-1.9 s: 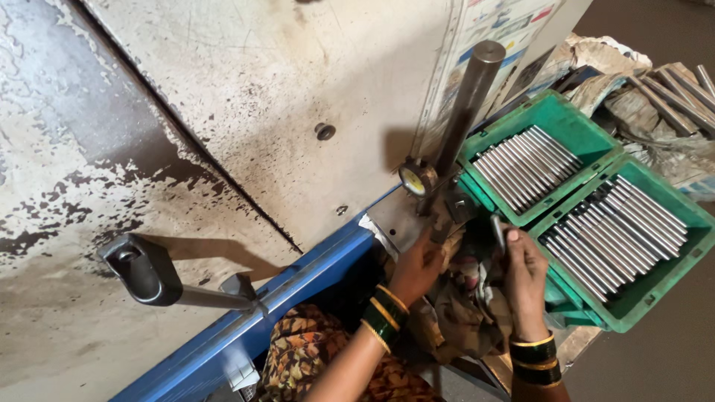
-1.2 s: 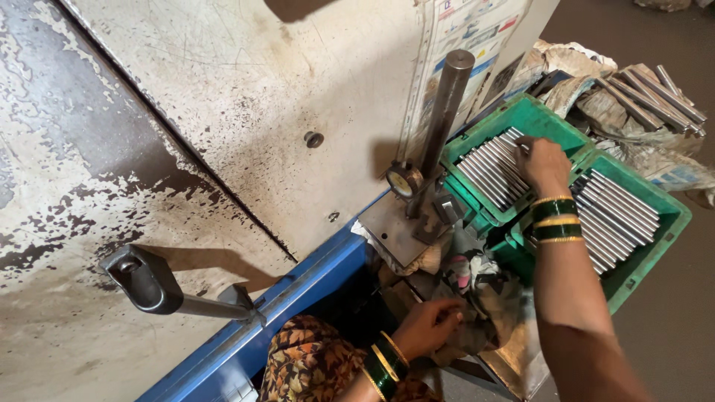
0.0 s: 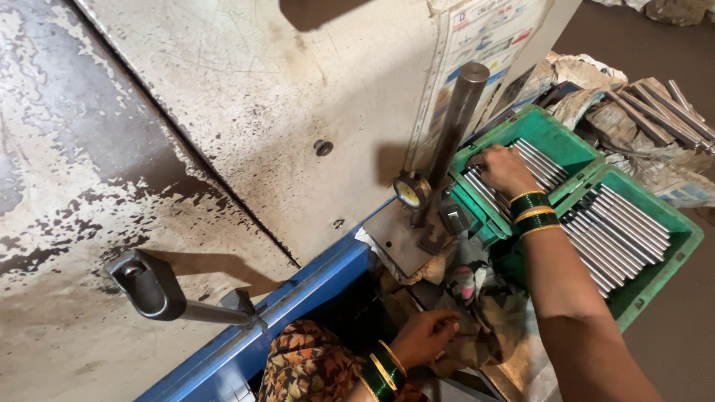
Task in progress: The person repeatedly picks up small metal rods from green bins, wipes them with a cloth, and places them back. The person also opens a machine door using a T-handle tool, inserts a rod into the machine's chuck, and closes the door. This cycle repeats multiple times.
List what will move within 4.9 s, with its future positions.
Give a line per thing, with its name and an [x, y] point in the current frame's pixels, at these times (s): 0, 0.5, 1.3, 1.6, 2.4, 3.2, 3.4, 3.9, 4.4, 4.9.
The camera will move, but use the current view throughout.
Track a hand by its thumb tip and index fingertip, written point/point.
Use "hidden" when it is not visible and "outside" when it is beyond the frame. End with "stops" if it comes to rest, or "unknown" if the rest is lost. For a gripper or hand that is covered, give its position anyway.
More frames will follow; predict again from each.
white rag with pink and black pattern: [471, 286] [471, 286] [471, 286] [476, 301] [328, 365] [286, 383] [283, 379] [251, 383] [243, 368] [274, 377]
left hand: [458, 326]/[459, 319] [455, 328]/[456, 319] [438, 317]/[436, 301] [425, 312]/[421, 293] [348, 354]/[363, 319] [264, 361]/[279, 340] [260, 365]/[275, 340] [289, 388]/[308, 338] [262, 365]/[290, 327] [277, 380]/[301, 331]
right hand: [487, 176]/[482, 165] [487, 178]/[469, 165] [462, 250]/[469, 218] [447, 323]/[450, 293] [341, 373]/[317, 326] outside/[294, 378] outside/[290, 376] outside/[241, 355] outside/[236, 385] outside/[234, 382]

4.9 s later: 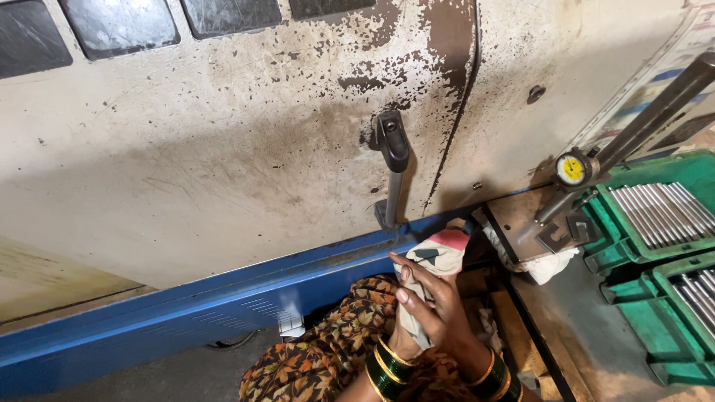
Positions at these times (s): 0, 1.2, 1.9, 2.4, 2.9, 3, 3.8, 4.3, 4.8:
white rag with pink and black pattern: [431, 266] [444, 269] [420, 262] [435, 266] [401, 285] [403, 287] [429, 307] [518, 316] [579, 302]
left hand: [408, 281]/[430, 257] [415, 263]/[406, 233] [432, 284]/[438, 282] [445, 285]/[418, 248] [430, 282]/[402, 245] [431, 280]/[413, 256] [449, 302]/[436, 288] [526, 335]/[519, 292] [550, 343]/[564, 322]
right hand: [403, 293]/[395, 258] [440, 283]/[428, 260] [413, 284]/[401, 249] [458, 255]/[427, 239] [432, 306]/[403, 284] [444, 298]/[407, 281] [438, 303]/[438, 283] [521, 325]/[525, 307] [565, 311]/[586, 285]

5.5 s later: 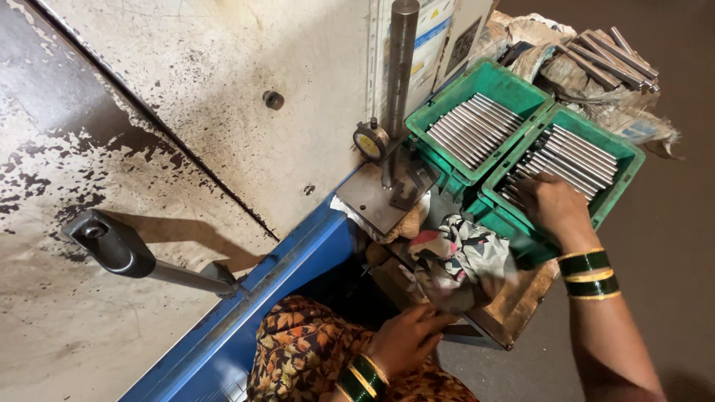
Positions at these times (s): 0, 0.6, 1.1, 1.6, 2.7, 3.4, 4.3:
steel rod with stepped end: hidden hidden [536, 201] [358, 295] [300, 253] [215, 236] [244, 258]
left hand: [438, 340]/[455, 317] [434, 347]/[450, 324] [427, 319]/[425, 293] [346, 309]/[352, 296] [190, 293]/[174, 270] [205, 267]/[213, 274] [210, 269]/[216, 282]
right hand: [518, 193]/[516, 184] [526, 203]/[521, 182] [554, 201]/[550, 170] [396, 278]/[380, 244] [315, 219]/[293, 257] [226, 204]/[187, 233] [244, 171]/[238, 247]

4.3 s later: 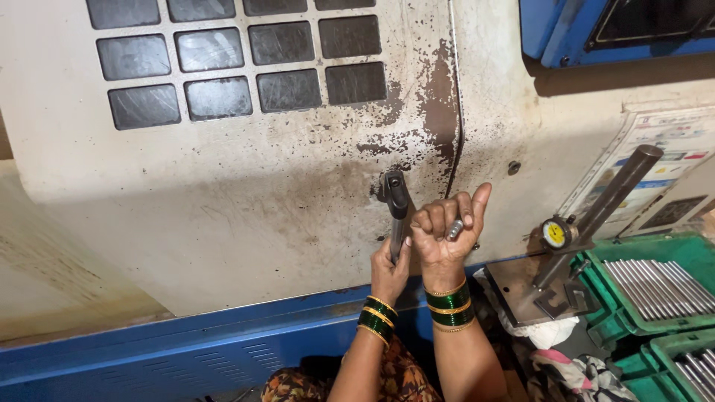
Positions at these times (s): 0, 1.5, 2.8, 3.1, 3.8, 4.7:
steel rod with stepped end: [460, 234] [402, 202] [394, 208] stops
left hand: [409, 239]/[403, 249] [315, 214]/[296, 188] [295, 152]/[275, 114] [294, 151]/[275, 113] unknown
right hand: [490, 188]/[467, 224] [405, 189]/[375, 194] [389, 197]/[369, 204] stops

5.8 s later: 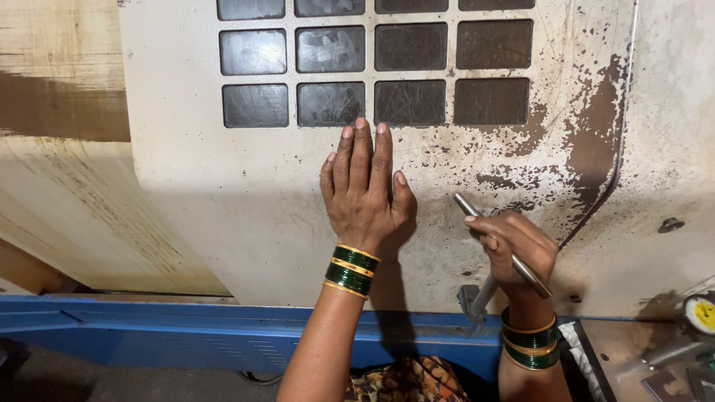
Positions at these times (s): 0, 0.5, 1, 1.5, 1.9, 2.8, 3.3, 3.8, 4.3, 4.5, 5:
steel rod with stepped end: [503, 246] [505, 246] [504, 247] [508, 252] [508, 257] [506, 259] [506, 261] [510, 264] [511, 264] [510, 262] [518, 268]
right hand: [491, 235]/[474, 222] [498, 228]/[476, 218] [497, 226]/[473, 222] [505, 228]/[473, 228] [504, 237]/[472, 233] [499, 243]/[470, 237] [502, 245]/[471, 240] [506, 250]/[473, 245] [504, 247]/[472, 243] [504, 246]/[473, 241] [518, 249]/[479, 246]

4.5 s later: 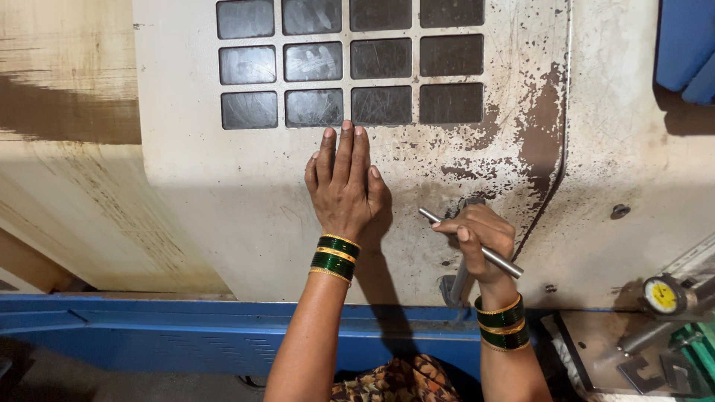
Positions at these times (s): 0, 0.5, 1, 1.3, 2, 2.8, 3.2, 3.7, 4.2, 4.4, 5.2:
right hand: [463, 226]/[441, 227] [475, 229]/[446, 231] [468, 229]/[441, 229] [466, 231]/[439, 228] [473, 225]/[442, 221] [473, 232]/[442, 223] [466, 227]/[442, 221] [478, 231]/[441, 223] [499, 243]/[441, 219] [491, 242]/[442, 220] [498, 243]/[439, 220]

